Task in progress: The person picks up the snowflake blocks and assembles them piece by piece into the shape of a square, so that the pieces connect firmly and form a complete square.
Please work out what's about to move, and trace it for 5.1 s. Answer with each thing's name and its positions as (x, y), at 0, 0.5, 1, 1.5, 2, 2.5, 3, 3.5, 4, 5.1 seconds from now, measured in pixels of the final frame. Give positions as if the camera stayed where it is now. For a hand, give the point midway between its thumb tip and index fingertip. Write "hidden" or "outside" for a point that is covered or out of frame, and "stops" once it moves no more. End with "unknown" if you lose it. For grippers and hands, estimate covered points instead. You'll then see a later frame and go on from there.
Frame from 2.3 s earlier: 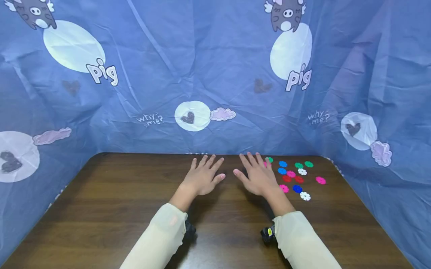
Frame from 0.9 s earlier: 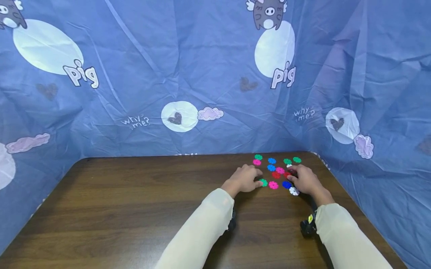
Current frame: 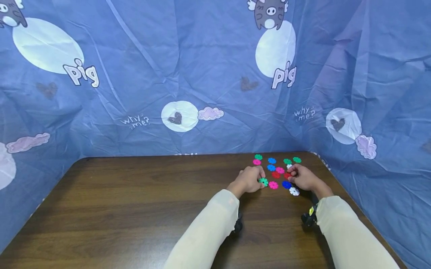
green snowflake block: (264, 182) (261, 179) (248, 177) (233, 173) (226, 172) (227, 173) (223, 169) stops
red snowflake block: (288, 176) (290, 176) (277, 168) (245, 170) (234, 170) (233, 174) (230, 169) stops
dark blue snowflake block: (286, 185) (286, 185) (286, 185) (286, 185) (286, 185) (286, 185) (286, 185) (286, 183) (269, 169) (238, 170)
left hand: (259, 180) (256, 176) (245, 174) (230, 171) (223, 172) stops
right hand: (283, 174) (284, 174) (271, 165) (242, 165) (231, 165) (230, 169) (239, 164) (278, 181) (266, 168) (235, 169)

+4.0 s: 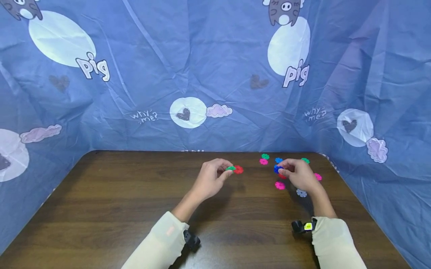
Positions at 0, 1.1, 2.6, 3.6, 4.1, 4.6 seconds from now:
green snowflake block: (231, 169) (229, 167) (227, 167) (222, 184) (222, 187) (218, 187)
red snowflake block: (238, 170) (237, 170) (235, 170) (231, 181) (230, 184) (227, 183)
dark blue snowflake block: (277, 169) (246, 169) (243, 168) (235, 175) (235, 178) (232, 177)
left hand: (230, 168) (229, 167) (228, 167) (228, 174) (227, 178) (225, 178)
right hand: (273, 168) (242, 168) (240, 167) (233, 172) (269, 167) (277, 173)

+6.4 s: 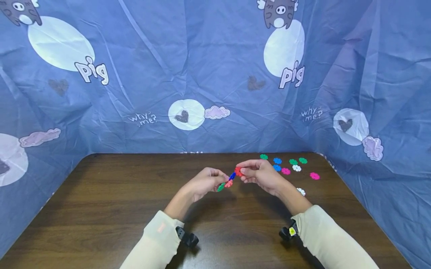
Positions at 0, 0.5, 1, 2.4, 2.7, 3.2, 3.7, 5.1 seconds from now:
green snowflake block: (221, 188) (221, 189) (221, 194) (220, 197) (217, 198) (216, 196) (221, 200) (222, 197)
red snowflake block: (228, 183) (229, 185) (225, 188) (224, 189) (223, 190) (222, 190) (225, 191) (226, 188)
dark blue snowflake block: (233, 176) (233, 179) (229, 181) stops
red snowflake block: (239, 171) (237, 174) (234, 175) (231, 175) (231, 176) (232, 176) stops
white snowflake block: (301, 191) (301, 191) (301, 191) (301, 191) (301, 191) (301, 191) (301, 191) (243, 166)
left hand: (226, 179) (227, 179) (228, 175) (227, 173) (228, 173) (227, 173) (229, 175) (228, 170)
right hand: (236, 167) (233, 168) (234, 168) (235, 167) (232, 165) (229, 166) (268, 173) (241, 162)

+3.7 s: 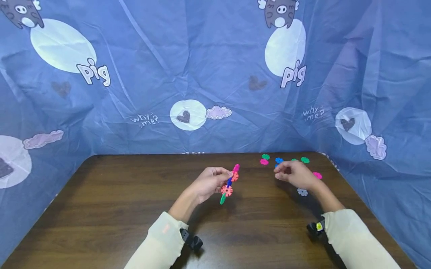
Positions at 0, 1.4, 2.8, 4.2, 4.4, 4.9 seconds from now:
white snowflake block: (302, 192) (244, 166) (240, 166) (238, 169) stops
left hand: (231, 175) (229, 170) (227, 166) stops
right hand: (270, 173) (242, 162) (237, 164) (236, 167) stops

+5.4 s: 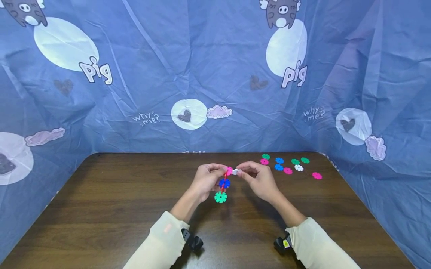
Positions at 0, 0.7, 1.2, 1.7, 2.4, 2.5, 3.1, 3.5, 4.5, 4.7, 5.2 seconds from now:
green snowflake block: (221, 197) (227, 200) (235, 207) (230, 202) (219, 201) (220, 201) (229, 202) (227, 202) (224, 207) stops
red snowflake block: (223, 189) (227, 192) (234, 198) (229, 194) (220, 193) (220, 192) (227, 194) (226, 193) (224, 198) stops
dark blue snowflake block: (224, 183) (227, 185) (232, 190) (227, 186) (220, 186) (221, 186) (225, 186) (224, 186) (224, 191) stops
red snowflake block: (226, 176) (227, 177) (231, 182) (225, 178) (221, 177) (221, 177) (223, 178) (222, 177) (222, 183) stops
pink snowflake block: (228, 171) (228, 171) (230, 176) (225, 172) (222, 173) (222, 173) (225, 173) (224, 174) (224, 178) stops
pink snowflake block: (288, 171) (288, 171) (288, 171) (288, 171) (287, 170) (283, 171) (240, 169) (239, 169) (237, 175) stops
right hand: (233, 169) (233, 169) (234, 172) (244, 166) (283, 170) (278, 168) (239, 166) (237, 165) (235, 172) stops

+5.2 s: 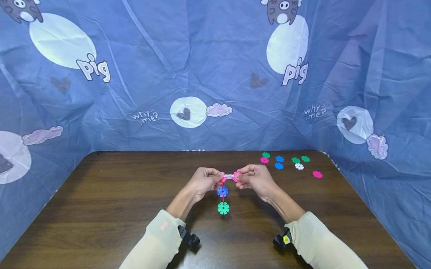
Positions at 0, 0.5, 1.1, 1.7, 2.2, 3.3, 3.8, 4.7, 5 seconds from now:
green snowflake block: (223, 208) (224, 211) (245, 211) (246, 211) (246, 210) (244, 215) (244, 215) stops
red snowflake block: (223, 200) (224, 202) (240, 204) (240, 205) (239, 204) (239, 208) (238, 208) stops
dark blue snowflake block: (223, 191) (224, 194) (236, 197) (234, 200) (233, 198) (233, 202) (232, 202) stops
red snowflake block: (222, 184) (224, 185) (231, 191) (228, 195) (227, 193) (227, 196) (226, 196) stops
pink snowflake block: (223, 179) (224, 180) (226, 186) (222, 189) (221, 188) stops
white snowflake block: (229, 176) (230, 178) (231, 180) (228, 183) (225, 181) stops
light blue snowflake block: (279, 166) (279, 166) (279, 166) (279, 166) hidden (267, 169) (239, 172) (237, 174) (234, 174)
right hand: (234, 173) (234, 174) (233, 169) (231, 170) (266, 162) (263, 165) (237, 167) (234, 171) (232, 171)

